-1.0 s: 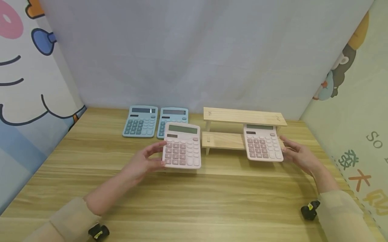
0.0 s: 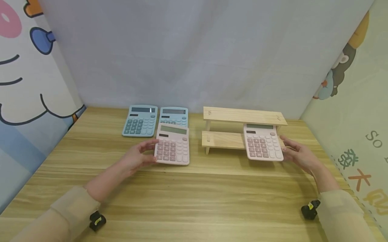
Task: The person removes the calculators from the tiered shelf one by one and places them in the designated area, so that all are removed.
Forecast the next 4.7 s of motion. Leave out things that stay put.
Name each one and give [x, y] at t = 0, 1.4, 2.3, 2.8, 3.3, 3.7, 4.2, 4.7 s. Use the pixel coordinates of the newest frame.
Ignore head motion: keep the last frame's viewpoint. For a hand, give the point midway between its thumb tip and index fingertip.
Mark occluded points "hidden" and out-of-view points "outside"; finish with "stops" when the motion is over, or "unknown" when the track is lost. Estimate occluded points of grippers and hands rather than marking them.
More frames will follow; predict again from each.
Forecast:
left hand: [157, 148] [156, 151] [163, 147] [186, 146] [206, 143] [220, 142] [231, 143] [238, 145]

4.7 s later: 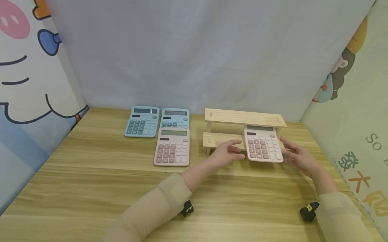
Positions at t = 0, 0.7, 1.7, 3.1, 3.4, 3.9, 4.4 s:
pink calculator: [263, 143] [264, 144] [262, 145] [258, 152] [254, 152] [250, 148] [246, 141]
left hand: [238, 146] [243, 147] [242, 150] [239, 156] [236, 155] [229, 151] [224, 143]

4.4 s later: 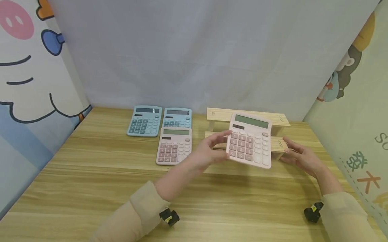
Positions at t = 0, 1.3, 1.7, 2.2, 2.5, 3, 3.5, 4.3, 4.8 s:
pink calculator: [249, 140] [210, 116] [191, 114] [170, 113] [161, 115] [151, 125] [142, 133] [139, 141] [140, 142]
left hand: [226, 143] [186, 124] [169, 124] [151, 123] [141, 124] [132, 132] [125, 137] [124, 143] [126, 145]

